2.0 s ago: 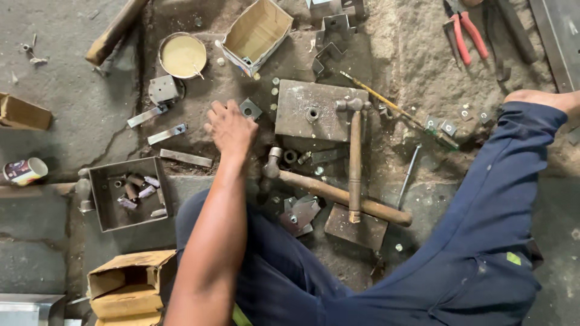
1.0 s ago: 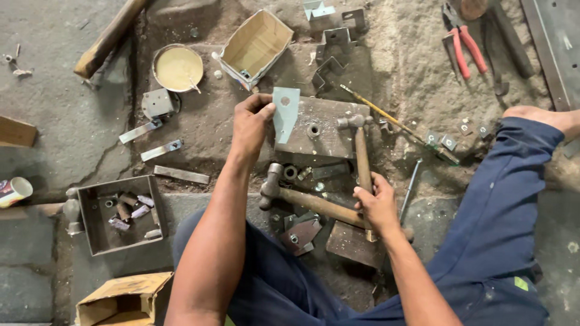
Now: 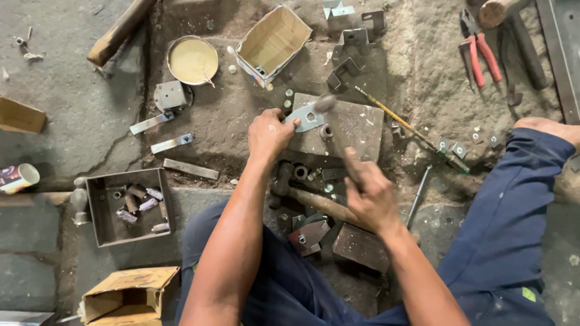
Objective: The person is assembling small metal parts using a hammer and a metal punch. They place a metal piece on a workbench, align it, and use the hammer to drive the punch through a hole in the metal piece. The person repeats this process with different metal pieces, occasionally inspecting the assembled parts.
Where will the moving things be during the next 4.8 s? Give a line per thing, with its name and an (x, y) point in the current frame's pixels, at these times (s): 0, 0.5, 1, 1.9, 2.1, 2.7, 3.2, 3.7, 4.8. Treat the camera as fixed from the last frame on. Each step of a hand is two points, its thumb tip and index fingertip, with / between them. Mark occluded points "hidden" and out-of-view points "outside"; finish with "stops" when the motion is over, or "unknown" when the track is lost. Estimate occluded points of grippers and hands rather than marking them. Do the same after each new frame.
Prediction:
small ball-peen hammer: (343, 147) (334, 146) (369, 149) (327, 154) (326, 150) (326, 162) (323, 159) (325, 155) (366, 158)
left hand: (298, 120)/(283, 118) (297, 120)/(281, 114) (297, 131)/(290, 109) (293, 127)/(282, 115) (293, 128)/(286, 115) (286, 106)/(279, 113) (299, 110)/(295, 112) (300, 108)/(294, 109) (296, 102)/(294, 98)
right hand: (348, 178)/(350, 144) (342, 179)/(344, 148) (364, 187)/(379, 158) (337, 187)/(336, 158) (336, 183)/(337, 154) (335, 195)/(339, 167) (337, 194)/(336, 167) (334, 192)/(337, 164) (370, 180)/(380, 162)

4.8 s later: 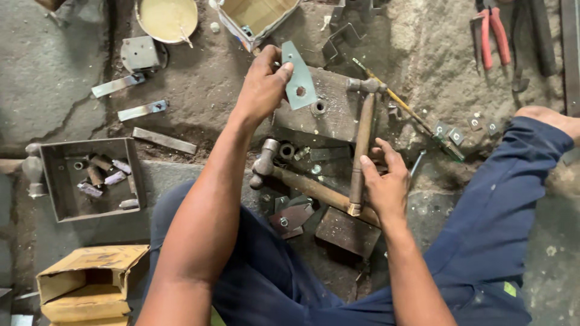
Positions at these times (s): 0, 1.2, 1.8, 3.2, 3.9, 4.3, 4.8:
tapered metal plate with hole: (297, 78) (209, 13) (274, 48) outside outside (382, 197) (353, 172)
small ball-peen hammer: (363, 136) (366, 123) stops
small metal piece with square hole: (246, 30) hidden hidden (439, 325) (421, 323) (368, 215) (345, 186)
open cardboard box with white sides: (256, 14) outside (272, 2) stops
left hand: (290, 66)/(288, 61) (193, 22)/(208, 17) (271, 69)/(282, 62) outside outside (364, 215)/(363, 206) (338, 174)/(344, 175)
right hand: (364, 159)/(377, 141) (248, 38)/(267, 24) (274, 86)/(272, 74) (421, 324)/outside (415, 294)/(438, 306) (383, 227)/(410, 204) (356, 200)/(359, 186)

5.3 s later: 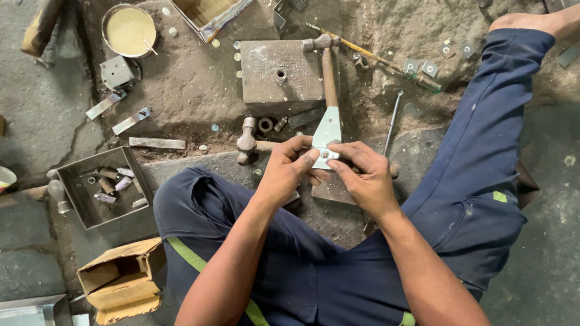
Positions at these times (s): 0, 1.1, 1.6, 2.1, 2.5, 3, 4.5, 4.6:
tapered metal plate with hole: (326, 139) (337, 146) (336, 146) (336, 144) (335, 141) (333, 140) hidden hidden
left hand: (315, 151)/(323, 145) (324, 163)/(332, 148) (329, 163)/(332, 147) (330, 156)/(331, 149) (329, 154)/(330, 147) (327, 154)/(327, 146) (346, 161)/(339, 165) (346, 155)/(338, 162)
right hand: (332, 163)/(330, 149) (350, 146)/(346, 137) (349, 146)/(347, 138) (353, 147)/(348, 135) (338, 158)/(335, 152) (360, 141)/(363, 129) outside (145, 4)/(138, 1)

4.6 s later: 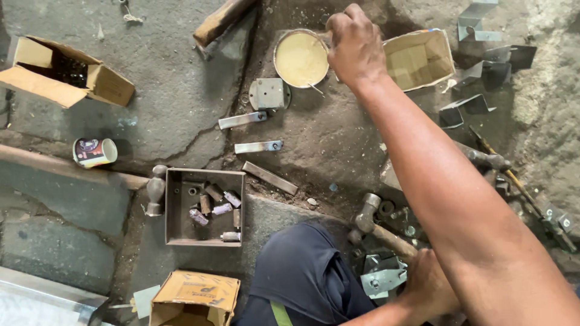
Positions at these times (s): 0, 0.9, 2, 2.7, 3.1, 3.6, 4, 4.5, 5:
tapered metal plate with hole: hidden (465, 229) (488, 249) (499, 255) (493, 254) (492, 254) (494, 255) (498, 263) (504, 266)
small metal piece with square hole: hidden hidden (472, 258) (481, 263) hidden hidden hidden (475, 272) (474, 273)
thin applicator stick: (321, 39) (531, 264) (542, 293) (553, 301) (550, 308) (526, 302) (521, 304) (527, 302) hidden
left hand: (479, 279)/(460, 277) (455, 242)/(454, 233) (480, 261)/(477, 253) (484, 270)/(486, 257) (485, 266)/(482, 261) (485, 268)/(480, 261) (486, 271)/(482, 261) (488, 280)/(481, 265) (493, 286)/(488, 272)
right hand: (336, 37)/(331, 31) (564, 277)/(572, 273) (569, 303)/(574, 297) outside (568, 317)/outside (531, 308)/(548, 310) (524, 307)/(532, 305) (538, 311)/(543, 306) (531, 317)/(539, 312)

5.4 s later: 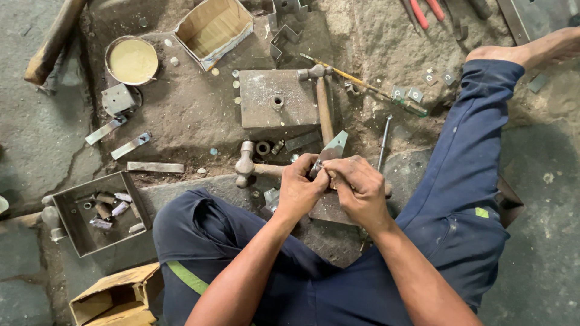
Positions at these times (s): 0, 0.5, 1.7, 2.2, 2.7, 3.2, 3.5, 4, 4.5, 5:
tapered metal plate with hole: (331, 151) (335, 158) (316, 112) (320, 124) (320, 123) (318, 125) (313, 122) (275, 120) (157, 110) (123, 107)
small metal piece with square hole: (316, 168) hidden hidden hidden (255, 87) (258, 96) (245, 101) stops
thin applicator stick: hidden hidden (342, 143) (343, 152) (344, 151) (342, 154) (337, 154) hidden hidden hidden
left hand: (328, 167)/(325, 161) (329, 170)/(331, 166) (278, 148)/(275, 138) (260, 101)/(257, 75) (254, 100)/(249, 84) (252, 106)/(250, 93) (277, 135)/(278, 132) (279, 134)/(283, 132) (161, 121)/(170, 117) (127, 117)/(135, 114)
right hand: (334, 172)/(328, 163) (388, 153)/(380, 149) (342, 114)/(335, 120) (342, 127)/(334, 133) (342, 126)/(335, 131) (341, 128)/(332, 132) (338, 126)/(327, 128) (301, 125)/(291, 125) (244, 64)/(238, 62) (158, 59)/(154, 37)

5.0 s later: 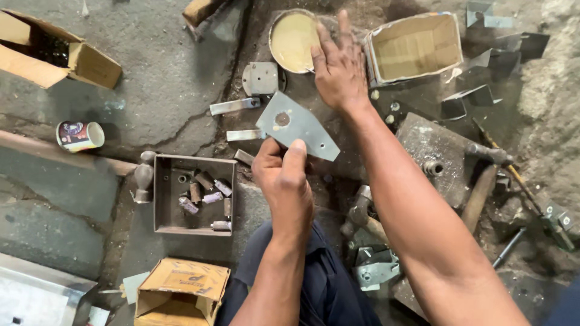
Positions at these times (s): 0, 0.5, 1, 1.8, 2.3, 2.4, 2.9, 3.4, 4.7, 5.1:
tapered metal plate with hole: (296, 127) (447, 195) outside outside (550, 244) (542, 242) (424, 203) (398, 178) stops
small ball-peen hammer: (478, 199) (478, 199) (478, 199) (474, 202) (472, 234) (475, 232) (501, 222) stops
long metal punch: (509, 247) (509, 247) (509, 247) (505, 209) (492, 177) (495, 176) (424, 162) (408, 124) (423, 136) (427, 136)
left hand: (296, 142)/(305, 141) (438, 210)/(436, 203) (480, 273)/(470, 260) (476, 230)/(465, 227) (463, 199)/(456, 190) (467, 197)/(462, 185) (427, 153)/(429, 150) (418, 148)/(416, 140) (421, 157)/(420, 148) (422, 158)/(422, 149)
right hand: (314, 51)/(324, 23) (471, 222)/(449, 207) outside/(576, 264) outside (545, 270)/(543, 257) (538, 269)/(535, 256) (446, 226)/(437, 213) (409, 197)/(402, 185) (404, 195)/(398, 184) (404, 193)/(398, 184)

